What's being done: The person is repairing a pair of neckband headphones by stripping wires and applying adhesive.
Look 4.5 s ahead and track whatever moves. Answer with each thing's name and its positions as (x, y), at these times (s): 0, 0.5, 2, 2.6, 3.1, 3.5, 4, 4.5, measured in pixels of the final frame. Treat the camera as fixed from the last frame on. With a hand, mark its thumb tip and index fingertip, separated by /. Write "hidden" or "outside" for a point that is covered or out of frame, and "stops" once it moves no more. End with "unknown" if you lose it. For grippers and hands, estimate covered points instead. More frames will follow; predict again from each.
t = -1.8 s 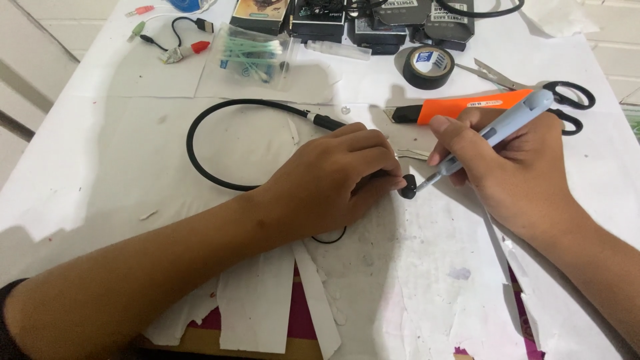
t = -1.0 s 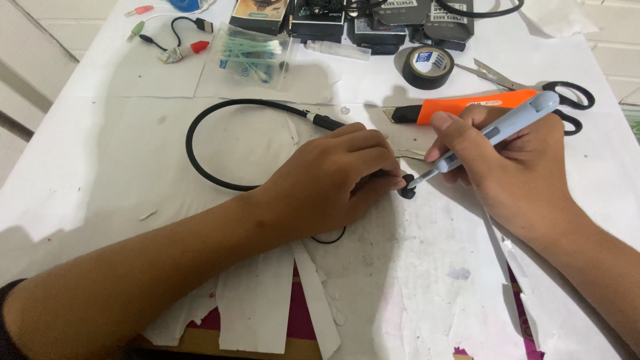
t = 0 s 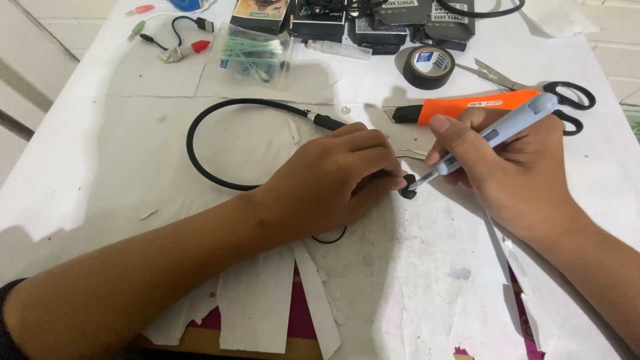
light blue pen-shaped soldering iron: (486, 139) (486, 138) (486, 137) (484, 138) (481, 141) (479, 139) (477, 141) (472, 144)
right hand: (437, 115)/(432, 165) (436, 119)/(432, 167) (435, 118)/(435, 169) (433, 119)/(431, 169) (428, 121)/(429, 171) (429, 121)/(428, 170) (426, 123)/(424, 171) (420, 127)/(420, 174)

